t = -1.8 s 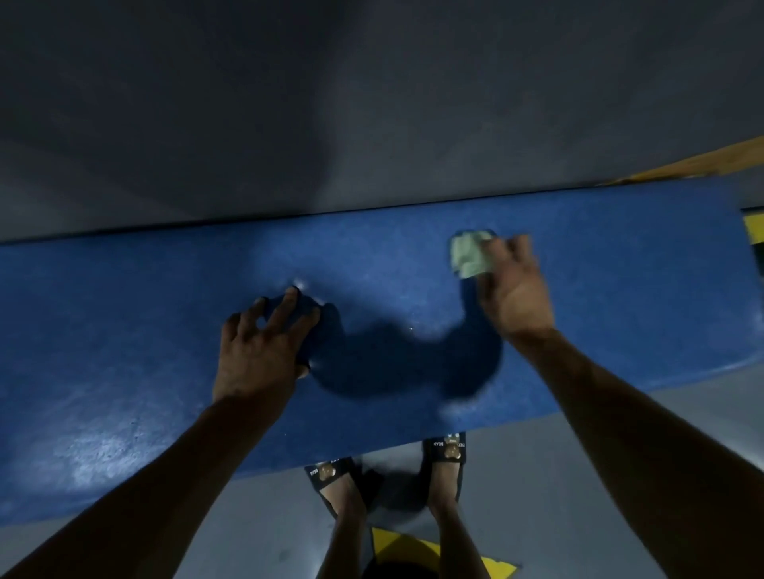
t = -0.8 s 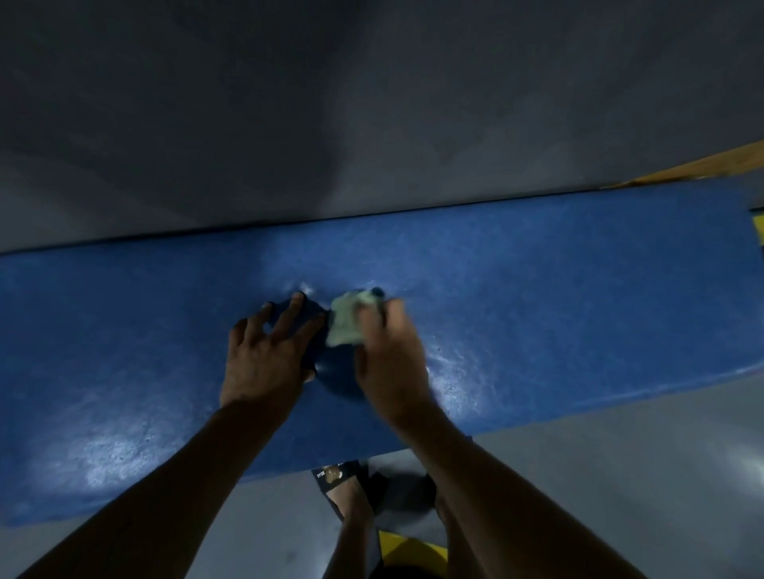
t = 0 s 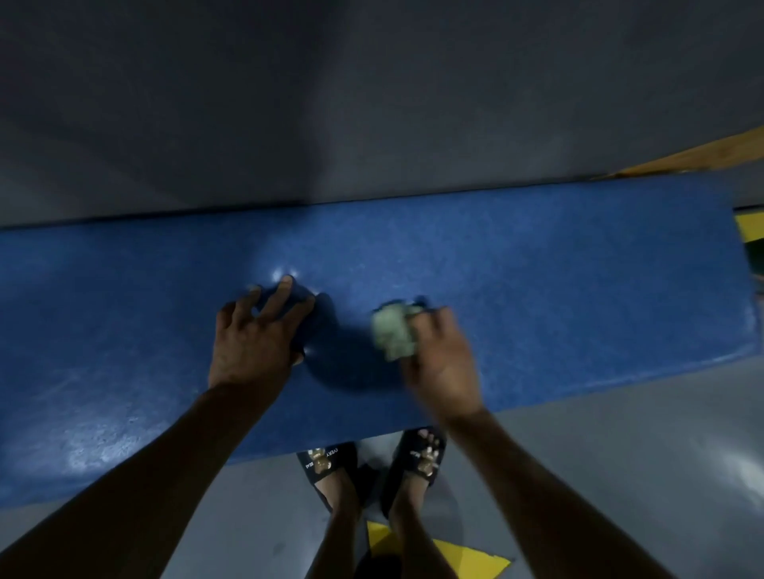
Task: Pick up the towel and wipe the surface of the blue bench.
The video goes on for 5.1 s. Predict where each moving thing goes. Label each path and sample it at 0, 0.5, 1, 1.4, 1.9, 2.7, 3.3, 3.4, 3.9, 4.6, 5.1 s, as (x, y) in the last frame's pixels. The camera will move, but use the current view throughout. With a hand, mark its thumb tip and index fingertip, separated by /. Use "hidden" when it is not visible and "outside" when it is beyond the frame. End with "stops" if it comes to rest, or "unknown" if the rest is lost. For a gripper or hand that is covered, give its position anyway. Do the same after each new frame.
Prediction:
light green towel: (395, 330) (322, 370) (396, 360) (518, 363) (469, 395) (536, 385) (502, 370) (469, 375) (470, 400) (452, 396) (263, 431)
left hand: (291, 366)/(302, 304) (297, 355)/(303, 302) (295, 406)/(304, 351) (286, 444)/(294, 383) (292, 434)/(299, 381) (293, 435)/(302, 382) (256, 437)/(286, 384) (238, 444)/(265, 388) (200, 446)/(221, 394) (199, 445)/(216, 396) (183, 435)/(194, 366)
right hand: (404, 347)/(411, 315) (340, 391)/(336, 364) (404, 384)/(409, 362) (523, 387)/(538, 363) (483, 423)/(491, 390) (536, 407)/(561, 389) (502, 392)/(522, 371) (460, 397)/(480, 377) (466, 419)/(488, 396) (439, 405)/(466, 389) (270, 452)/(267, 406)

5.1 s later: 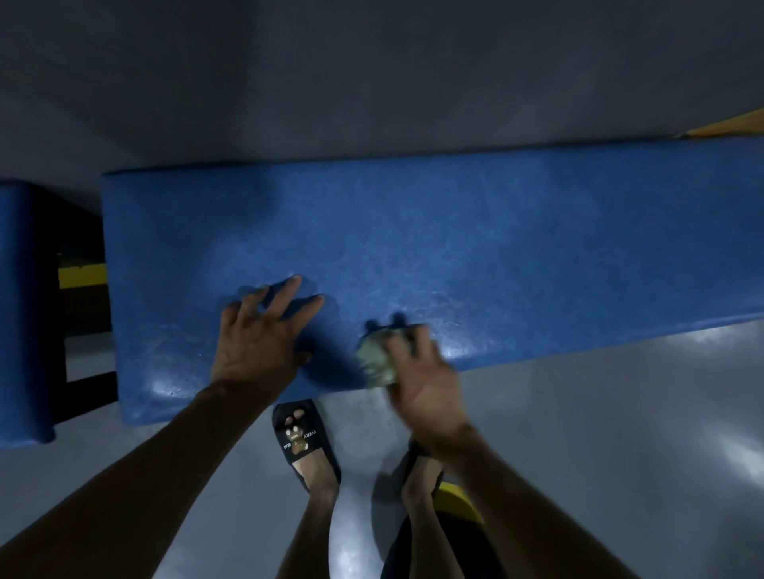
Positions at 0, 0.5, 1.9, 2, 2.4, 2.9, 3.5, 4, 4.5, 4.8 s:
light green towel: (380, 355) (323, 352) (430, 279) (506, 252) (341, 297) (341, 273) (308, 262) (378, 212) (437, 176) (312, 212)
left hand: (305, 357)/(314, 296) (306, 355)/(315, 293) (303, 366)/(311, 299) (303, 364)/(312, 297) (304, 355)/(310, 299) (304, 366)/(311, 302) (302, 364)/(308, 297) (262, 345)/(263, 279) stops
right hand: (385, 373)/(384, 332) (332, 373)/(327, 336) (452, 299)/(448, 268) (512, 273)/(527, 256) (361, 314)/(350, 289) (362, 297)/(350, 269) (335, 287)/(319, 258) (385, 245)/(391, 211) (434, 205)/(447, 181) (345, 226)/(322, 200)

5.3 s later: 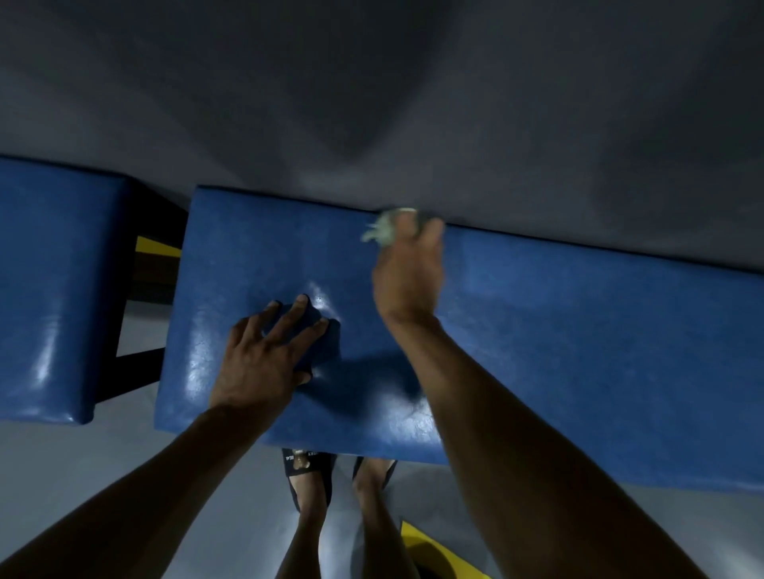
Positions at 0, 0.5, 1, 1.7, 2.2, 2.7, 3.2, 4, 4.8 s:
light green towel: (388, 227) (578, 261) (472, 263) (488, 248) (361, 217) (431, 235) (367, 227) (422, 274) (327, 284)
left hand: (295, 389)/(312, 324) (297, 387)/(313, 324) (296, 389)/(313, 325) (298, 394)/(315, 329) (301, 391)/(316, 322) (197, 356)/(222, 297) (204, 345)/(226, 290) (208, 332)/(227, 280) (203, 347)/(224, 295)
right hand: (394, 244)/(401, 221) (579, 283)/(597, 274) (490, 289)/(495, 257) (498, 278)/(509, 246) (355, 233)/(378, 211) (426, 253)/(449, 235) (373, 249)/(387, 222) (412, 300)/(441, 284) (316, 315)/(338, 288)

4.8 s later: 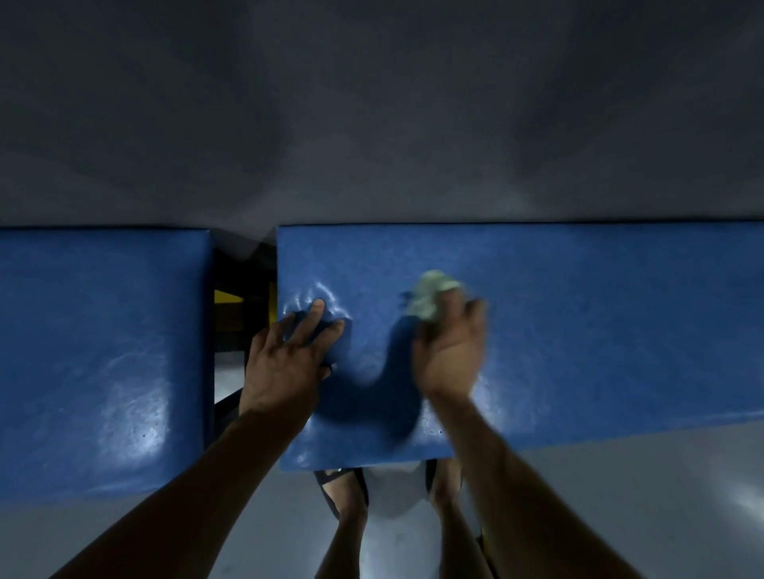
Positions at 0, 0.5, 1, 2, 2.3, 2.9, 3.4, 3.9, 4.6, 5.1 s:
light green towel: (431, 295) (535, 312) (498, 338) (382, 425) (535, 405) (521, 428) (400, 452) (353, 430) (288, 463) (397, 421)
left hand: (324, 376)/(335, 322) (326, 371)/(338, 320) (326, 365)/(336, 315) (325, 416)/(335, 369) (331, 429)/(344, 375) (333, 432)/(344, 376) (324, 435)/(343, 381) (257, 425)/(288, 381) (247, 412)/(283, 378) (233, 406)/(269, 372)
right hand: (428, 324)/(440, 296) (535, 336)/(553, 323) (507, 362)/(517, 334) (394, 450)/(389, 422) (539, 437)/(552, 409) (542, 463)/(541, 427) (426, 478)/(416, 447) (352, 457)/(356, 428) (283, 489)/(285, 451) (382, 440)/(404, 414)

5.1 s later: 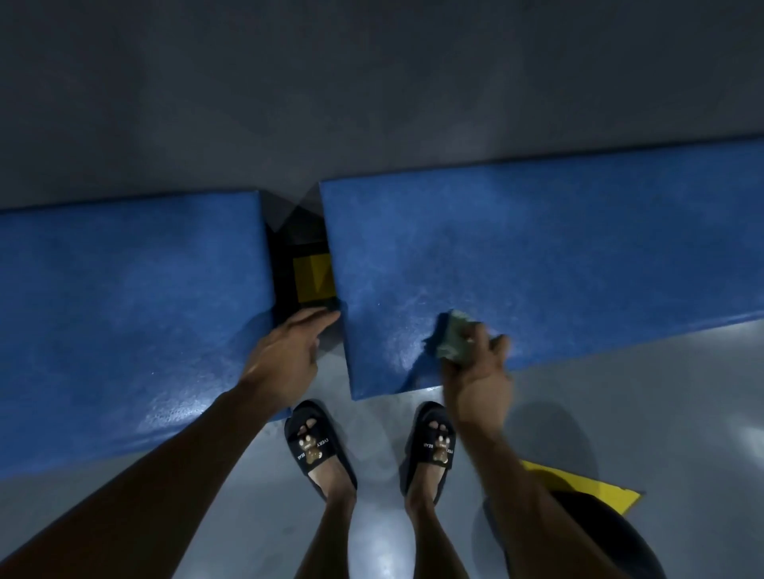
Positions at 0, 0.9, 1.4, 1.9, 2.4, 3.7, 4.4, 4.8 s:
light green towel: (456, 338) (395, 320) (382, 297) (357, 289) (334, 237) (305, 189) (330, 292) (310, 224)
left hand: (310, 340)/(336, 308) (312, 351)/(349, 316) (304, 355)/(348, 314) (308, 327)/(340, 296) (310, 313)/(346, 284) (315, 328)/(344, 281) (311, 357)/(339, 317) (302, 363)/(322, 329)
right hand: (445, 356)/(462, 331) (409, 336)/(399, 304) (394, 310)/(385, 281) (371, 302)/(356, 275) (339, 250)/(335, 224) (314, 202)/(313, 177) (354, 300)/(329, 289) (325, 234)/(306, 213)

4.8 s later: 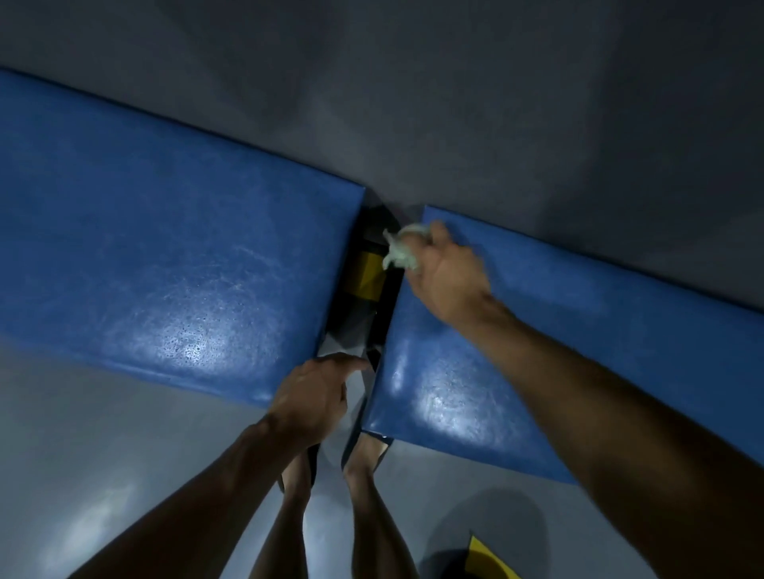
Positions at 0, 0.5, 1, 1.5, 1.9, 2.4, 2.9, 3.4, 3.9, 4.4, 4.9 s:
light green towel: (403, 246) (418, 243) (408, 426) (438, 439) (411, 426) (305, 412) (200, 390) (265, 400) (277, 396) (297, 383) (175, 372)
left hand: (337, 377)/(369, 352) (314, 384)/(346, 365) (311, 390)/(345, 372) (307, 388)/(341, 383) (199, 394)/(228, 383) (81, 364)/(122, 316) (92, 363)/(124, 318) (106, 362)/(128, 317) (104, 362)/(130, 316) stops
right hand: (413, 263)/(405, 234) (431, 266)/(426, 234) (431, 435)/(398, 416) (448, 476)/(429, 420) (394, 461)/(423, 414) (297, 412)/(323, 392) (175, 426)/(195, 376) (229, 416)/(270, 381) (247, 415)/(279, 379) (286, 412)/(314, 373) (161, 409)/(175, 359)

